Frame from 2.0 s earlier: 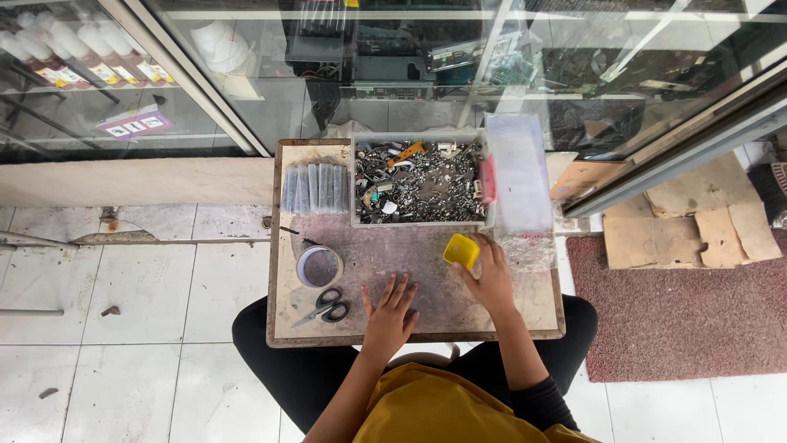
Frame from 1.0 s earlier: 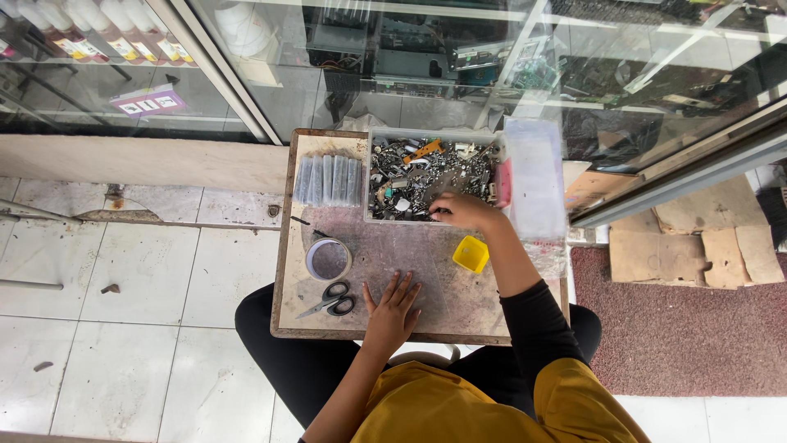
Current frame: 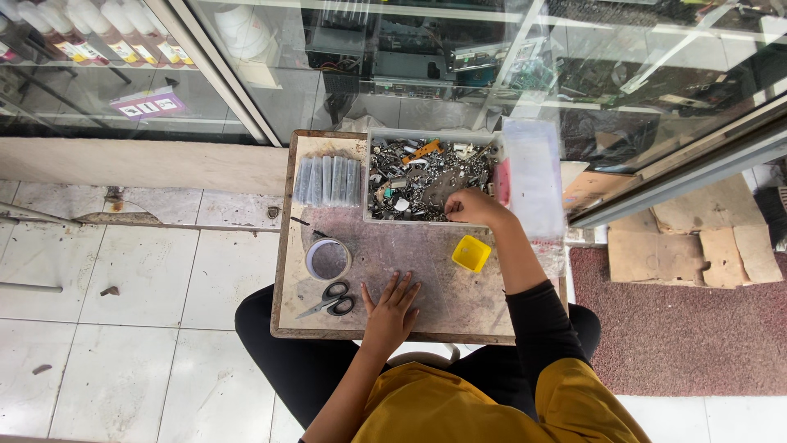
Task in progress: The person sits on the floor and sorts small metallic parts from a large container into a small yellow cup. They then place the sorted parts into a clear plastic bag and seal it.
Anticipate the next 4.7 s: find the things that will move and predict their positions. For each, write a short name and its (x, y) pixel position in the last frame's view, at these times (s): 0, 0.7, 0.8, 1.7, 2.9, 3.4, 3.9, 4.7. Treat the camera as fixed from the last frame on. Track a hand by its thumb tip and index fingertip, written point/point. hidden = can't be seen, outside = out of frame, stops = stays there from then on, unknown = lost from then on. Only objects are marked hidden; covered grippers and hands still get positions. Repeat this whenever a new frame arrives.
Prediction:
handful of small metal screws: hidden hidden hidden (464, 195) (421, 258) (425, 257) (419, 256) (414, 262)
left hand: (415, 310)/(420, 284) (415, 312)/(420, 285) (415, 312)/(420, 285) (404, 234)/(415, 216) (411, 232)/(428, 212) (410, 237)/(427, 217) (400, 238)/(417, 214) (400, 239)/(415, 218)
right hand: (448, 219)/(448, 215) (431, 204)/(428, 211) (431, 204)/(429, 209) (466, 167)/(465, 184) (458, 219)/(434, 219) (436, 230)/(423, 222) (423, 264)/(426, 256) (422, 260)/(420, 248)

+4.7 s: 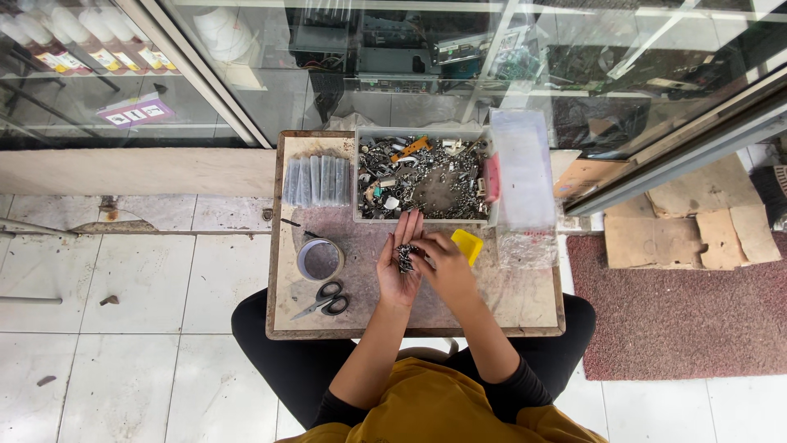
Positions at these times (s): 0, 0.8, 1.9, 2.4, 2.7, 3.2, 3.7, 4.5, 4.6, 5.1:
handful of small metal screws: (406, 257) (408, 265) (404, 265) (406, 266) (403, 267) (391, 270) (400, 274) (400, 281) stops
left hand: (391, 234)/(405, 212) (395, 242)/(411, 221) (393, 243)/(408, 222) (394, 244)/(412, 223) (390, 246)/(406, 224) (376, 252)/(392, 228) (384, 252)/(402, 230) (386, 259)/(402, 237) (386, 260)/(403, 237) (380, 261)/(398, 238)
right hand: (413, 255)/(411, 243) (421, 250)/(423, 244) (410, 256)/(408, 249) (418, 251)/(421, 245) (421, 254)/(417, 248) (506, 226)/(479, 212) (404, 278)/(401, 260) (412, 272)/(408, 268) (411, 274)/(408, 270) (483, 240)/(466, 224)

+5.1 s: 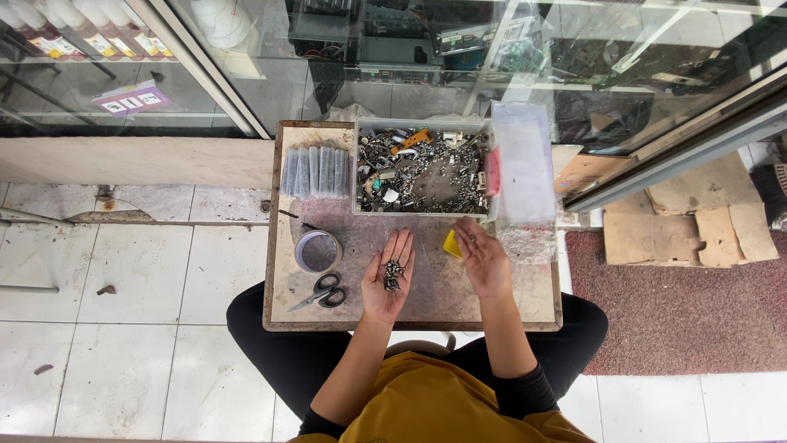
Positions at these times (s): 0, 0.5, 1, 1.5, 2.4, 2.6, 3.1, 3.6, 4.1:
left hand: (378, 254)/(396, 231) (381, 253)/(402, 232) (391, 255)/(410, 235) (391, 255)/(411, 235) (383, 253)/(404, 232) (388, 255)/(407, 235) stops
right hand: (482, 234)/(465, 219) (441, 251)/(435, 245) (407, 266)/(403, 261) (420, 257)/(416, 253) (426, 253)/(420, 243) (403, 268)/(402, 260) (406, 266)/(406, 262) (410, 262)/(410, 258) (444, 243)/(441, 244)

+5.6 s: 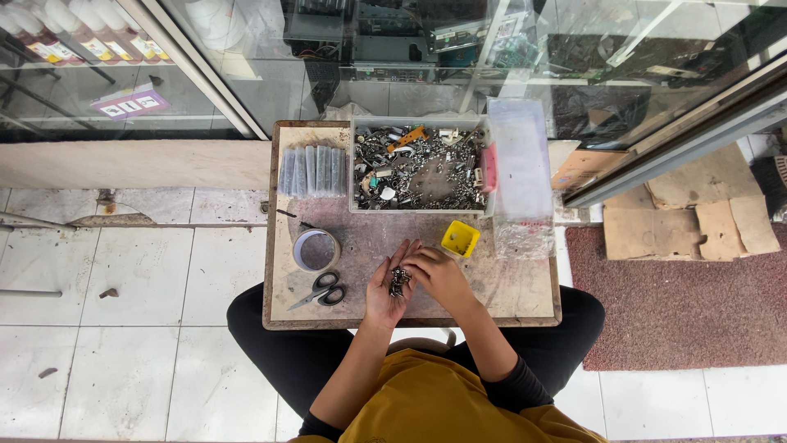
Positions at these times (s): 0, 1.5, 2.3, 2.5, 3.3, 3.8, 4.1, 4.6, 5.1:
right hand: (406, 266)/(404, 264) (445, 238)/(439, 235) (399, 270)/(401, 264) (404, 270)/(403, 263) (501, 228)/(473, 216) (412, 263)/(407, 257) (399, 272)/(401, 266) (404, 261)/(409, 262) (465, 229)/(457, 232)

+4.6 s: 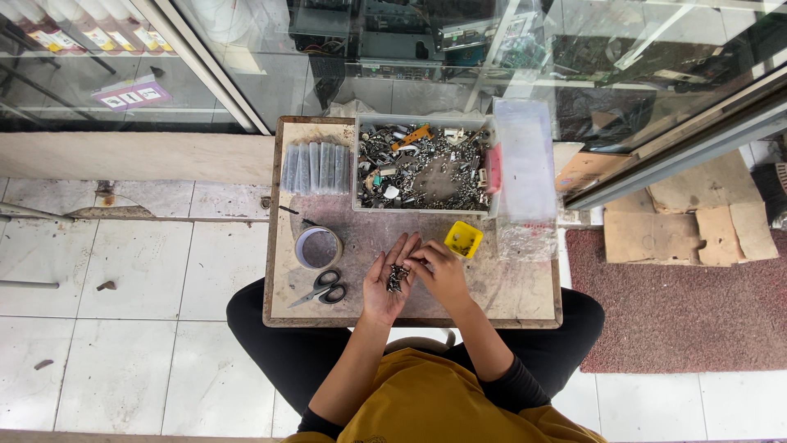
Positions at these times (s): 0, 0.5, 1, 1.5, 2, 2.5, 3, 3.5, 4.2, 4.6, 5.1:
right hand: (407, 260)/(412, 261) (469, 229)/(460, 232) (503, 226)/(468, 221) (411, 264)/(405, 256) (400, 266)/(397, 262) (406, 263)/(407, 258) (470, 232)/(446, 224) (499, 238)/(460, 229) (407, 281)/(408, 272) (406, 273)/(404, 264) (480, 232)/(469, 223)

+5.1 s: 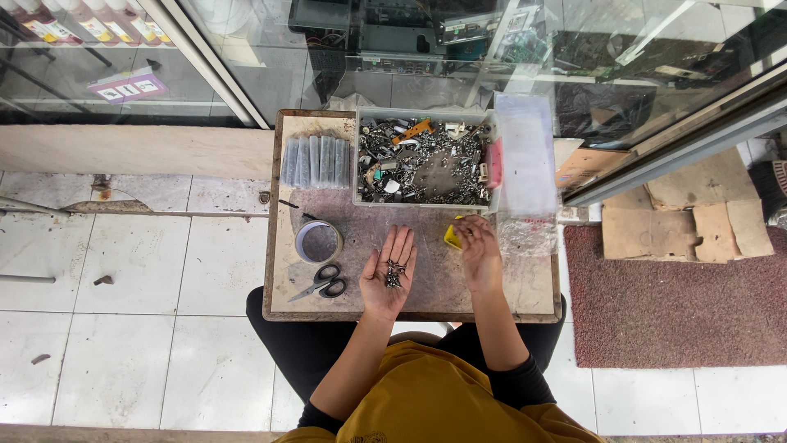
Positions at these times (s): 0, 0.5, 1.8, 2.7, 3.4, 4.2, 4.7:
left hand: (375, 252)/(395, 228) (378, 251)/(400, 227) (379, 253)/(405, 230) (385, 252)/(408, 232) (379, 251)/(406, 231) (381, 250)/(415, 235) (383, 252)/(417, 239)
right hand: (480, 226)/(469, 217) (404, 267)/(404, 261) (397, 269)/(395, 261) (406, 258)/(403, 253) (410, 257)/(407, 253) (414, 262)/(412, 256) (414, 267)/(413, 266)

